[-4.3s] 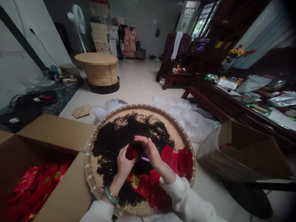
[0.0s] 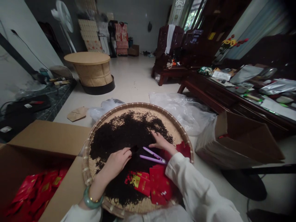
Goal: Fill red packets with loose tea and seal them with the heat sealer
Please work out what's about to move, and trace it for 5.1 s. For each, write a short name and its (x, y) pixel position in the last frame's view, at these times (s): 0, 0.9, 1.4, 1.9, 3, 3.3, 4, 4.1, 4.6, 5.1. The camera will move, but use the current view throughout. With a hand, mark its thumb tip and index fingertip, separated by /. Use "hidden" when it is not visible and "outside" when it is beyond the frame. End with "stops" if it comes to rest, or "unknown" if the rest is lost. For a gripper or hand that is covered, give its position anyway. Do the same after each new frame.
red foil tea packet with gold label: (131, 152) (134, 150) (133, 151) (133, 151) (131, 172) (132, 161) (130, 167) (130, 166) (131, 168) (130, 161)
left hand: (130, 157)/(132, 157) (132, 153)/(133, 154) (133, 152)/(134, 151) (132, 152)/(133, 151) (132, 154)/(134, 156) (135, 162)/(134, 149) (136, 169)/(136, 164) (134, 168)/(136, 164) (136, 173)/(136, 165) (137, 164)/(132, 157)
right hand: (149, 147)/(149, 132) (150, 137)/(149, 135) (137, 147)/(132, 142) (135, 144)/(131, 143) (135, 166)/(145, 161) (133, 157)/(143, 160) (134, 173)/(136, 169) (137, 170)/(137, 168) (135, 171)/(137, 168) (136, 144)/(135, 139)

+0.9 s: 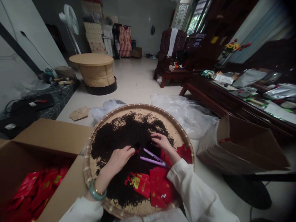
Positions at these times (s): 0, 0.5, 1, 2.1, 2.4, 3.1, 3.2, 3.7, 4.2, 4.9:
red foil tea packet with gold label: (135, 150) (134, 152) (134, 151) (132, 173) (133, 161) (131, 167) (130, 167) (132, 169) (130, 162) (134, 160)
left hand: (133, 153)/(134, 154) (134, 152)/(135, 152) (132, 153)/(134, 152) (133, 154)/(134, 157) (136, 163)/(134, 150) (136, 170)/(137, 164) (134, 169)/(137, 164) (136, 174)/(136, 166) (137, 165)/(133, 158) (142, 166)/(138, 161)
right hand: (151, 139)/(150, 136) (137, 148)/(133, 142) (136, 145)/(132, 143) (135, 167)/(146, 162) (134, 158)/(143, 161) (134, 173)/(136, 170) (138, 170)/(138, 169) (135, 172)/(137, 169) (137, 145)/(136, 140) (133, 153)/(133, 147)

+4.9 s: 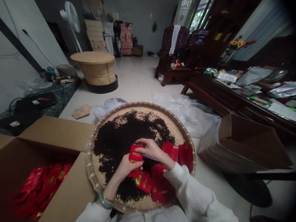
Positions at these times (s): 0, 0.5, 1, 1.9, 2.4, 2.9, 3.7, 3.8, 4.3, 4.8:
red foil tea packet with gold label: (136, 157) (137, 160) (136, 159) (137, 160) (134, 158) (133, 158) (135, 160) (132, 158) (131, 158) (137, 163)
purple handheld heat sealer: (152, 158) (152, 158) (152, 158) (152, 158) (152, 158) (152, 158) (152, 158) (152, 158) (154, 147) (143, 149)
left hand: (144, 163)/(140, 158) (140, 176)/(140, 164) (142, 171)/(141, 163) (135, 159)/(141, 152) (132, 153)/(138, 154) (130, 151)/(139, 157) (142, 159)/(141, 156) (140, 156)/(139, 153) (140, 156)/(138, 152) (145, 164)/(143, 160)
right hand: (135, 150)/(134, 144) (134, 146)/(141, 150) (136, 150)/(136, 149) (140, 159)/(140, 160) (139, 149)/(138, 149) (135, 150)/(134, 146) (136, 146)/(135, 145) (141, 149)/(141, 141) (151, 154)/(151, 146) (141, 153)/(139, 149)

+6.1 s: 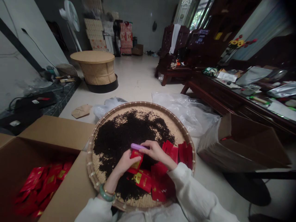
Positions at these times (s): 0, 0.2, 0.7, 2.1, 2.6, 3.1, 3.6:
red foil tea packet with gold label: (136, 160) (135, 160) (135, 161) (135, 157) (138, 157) (36, 160) hidden
red foil tea packet with gold label: (143, 180) (143, 180) (143, 180) (143, 180) (143, 180) (143, 180) (140, 162)
purple handheld heat sealer: (142, 148) (141, 148) (142, 148) (151, 140) (158, 147) stops
left hand: (141, 155)/(139, 150) (143, 159)/(140, 156) (142, 156)/(140, 153) (137, 147)/(135, 147) (142, 152)/(141, 152) (100, 152)/(103, 138) (139, 160)/(140, 166)
right hand: (138, 151)/(138, 147) (140, 152)/(140, 147) (139, 150)/(139, 147) (149, 144)/(150, 139) (138, 145)/(139, 148) (145, 176)/(148, 171) (143, 156)/(141, 151)

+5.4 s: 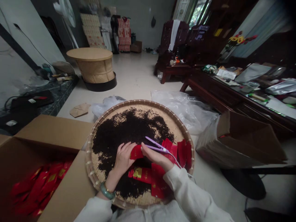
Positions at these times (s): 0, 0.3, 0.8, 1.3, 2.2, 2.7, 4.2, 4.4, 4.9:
red foil tea packet with gold label: (136, 152) (135, 152) (126, 147) (123, 146) (127, 146) (133, 142) (128, 143) (128, 143) (133, 143)
left hand: (134, 155)/(137, 144) (133, 155)/(135, 145) (129, 150)/(125, 141) (126, 149)/(122, 140) (129, 150)/(126, 140) (134, 146)/(131, 136) (130, 145)/(127, 136) (130, 146)/(127, 136) (135, 150)/(130, 138)
right hand: (139, 142)/(132, 154) (145, 142)/(135, 152) (141, 164)/(139, 146) (133, 164)/(127, 153) (147, 134)/(143, 135) (148, 127)/(136, 128) (135, 140)/(132, 132) (136, 139)/(132, 132) (139, 136)/(138, 137)

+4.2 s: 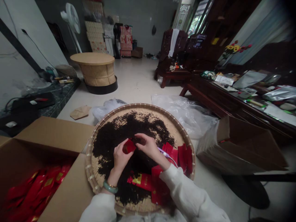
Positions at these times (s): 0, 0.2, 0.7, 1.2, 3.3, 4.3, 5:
red foil tea packet with gold label: (129, 147) (130, 147) (134, 146) (135, 154) (133, 157) (133, 147) (135, 161)
left hand: (130, 149)/(128, 139) (131, 150)/(128, 140) (136, 154)/(131, 142) (139, 163)/(138, 149) unknown
right hand: (137, 144)/(134, 136) (137, 142)/(134, 136) (140, 139)/(140, 141) (137, 146)/(136, 147) (141, 157)/(139, 158) (142, 131)/(142, 129) (134, 146)/(136, 147)

